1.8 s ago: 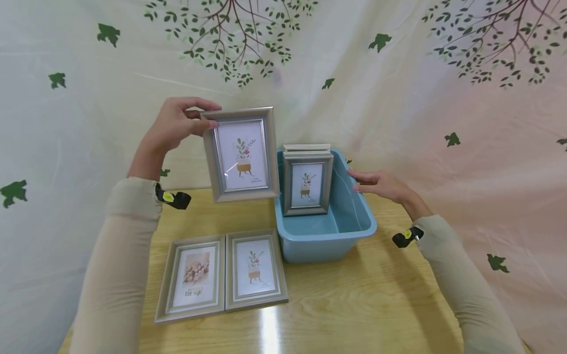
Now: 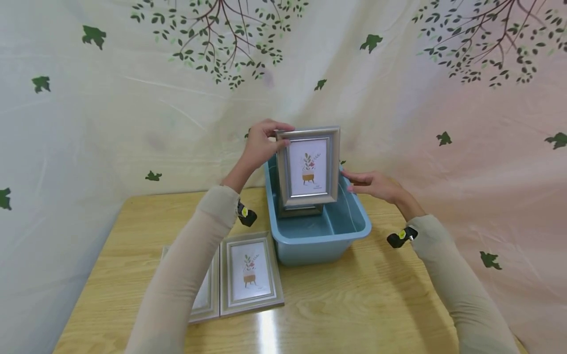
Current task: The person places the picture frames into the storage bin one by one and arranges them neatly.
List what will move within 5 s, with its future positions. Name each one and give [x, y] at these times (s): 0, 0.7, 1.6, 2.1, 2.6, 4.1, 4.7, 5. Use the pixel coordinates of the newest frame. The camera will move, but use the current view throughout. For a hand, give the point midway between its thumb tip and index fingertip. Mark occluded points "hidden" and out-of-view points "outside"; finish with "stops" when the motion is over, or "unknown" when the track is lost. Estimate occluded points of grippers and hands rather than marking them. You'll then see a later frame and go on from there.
silver frame with potted plant print: [308, 167] [303, 179] [301, 188] [301, 192] stops
left hand: [292, 135] [291, 148] [291, 162] [291, 166] [290, 169] stops

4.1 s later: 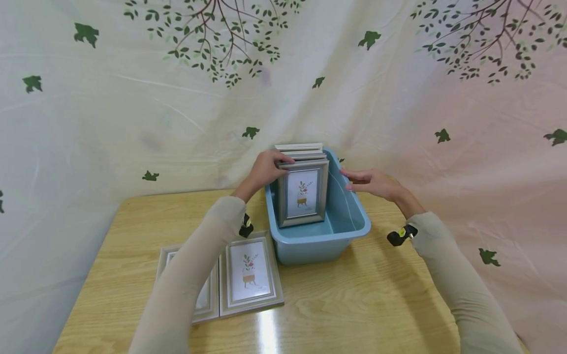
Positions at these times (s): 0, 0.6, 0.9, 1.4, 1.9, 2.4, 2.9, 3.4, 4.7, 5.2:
left hand: [292, 168] [289, 173] [289, 171] [289, 170] [287, 168] [269, 170] [230, 198] [198, 230] [181, 251] [182, 246]

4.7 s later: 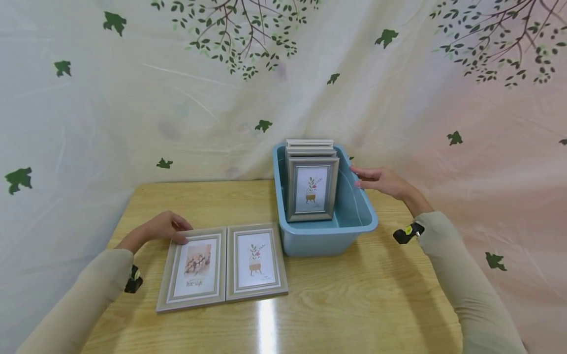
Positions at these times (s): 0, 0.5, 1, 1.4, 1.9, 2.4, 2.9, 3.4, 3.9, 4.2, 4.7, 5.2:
cream frame with pink bouquet print: [195, 268] [194, 265] [194, 259] [194, 258] [196, 254] [195, 243] [195, 228] [195, 211] [204, 188] [212, 178] [231, 161] [259, 149]
left hand: [191, 237] [192, 232] [191, 226] [188, 224] [190, 219] [189, 207] [186, 193] [184, 177] [187, 153] [193, 141] [207, 124] [234, 113]

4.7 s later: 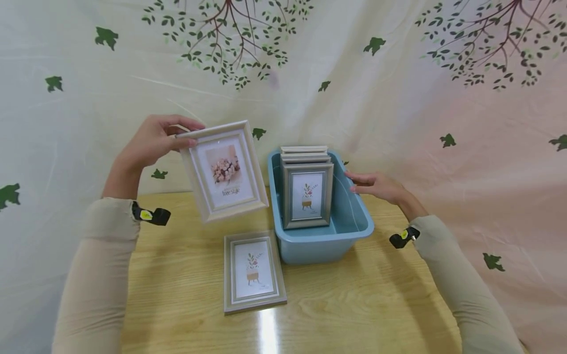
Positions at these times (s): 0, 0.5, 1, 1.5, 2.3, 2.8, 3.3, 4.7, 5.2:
cream frame with pink bouquet print: [224, 171] [251, 158] [289, 157] [311, 161] [311, 186] [306, 191] [303, 194] [304, 202] [308, 203]
left hand: [200, 135] [227, 122] [267, 121] [293, 126] [302, 151] [295, 163] [290, 168] [294, 176] [298, 178]

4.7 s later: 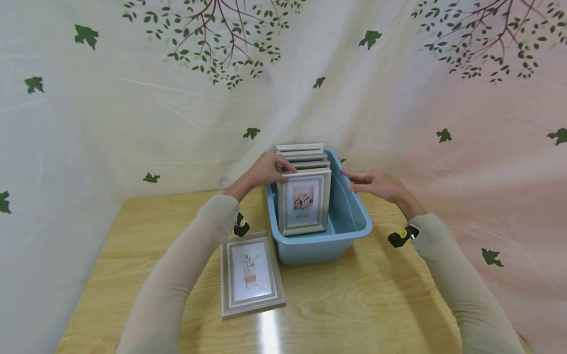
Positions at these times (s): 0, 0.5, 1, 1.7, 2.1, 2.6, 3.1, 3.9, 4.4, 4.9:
left hand: [292, 178] [296, 179] [293, 182] [293, 180] [292, 179] [289, 175] [260, 186] [238, 237] [239, 243] [240, 243]

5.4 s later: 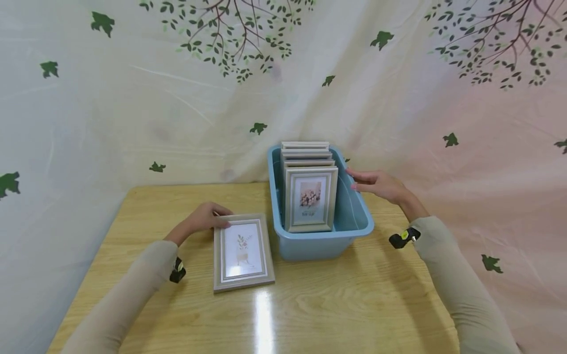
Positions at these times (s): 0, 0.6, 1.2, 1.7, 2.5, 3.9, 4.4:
cream frame with potted plant print: [242, 251] [236, 242] [237, 236] [233, 227] [232, 203] [239, 166] [248, 157]
left hand: [232, 220] [224, 210] [226, 201] [222, 191] [218, 168] [222, 123] [229, 113]

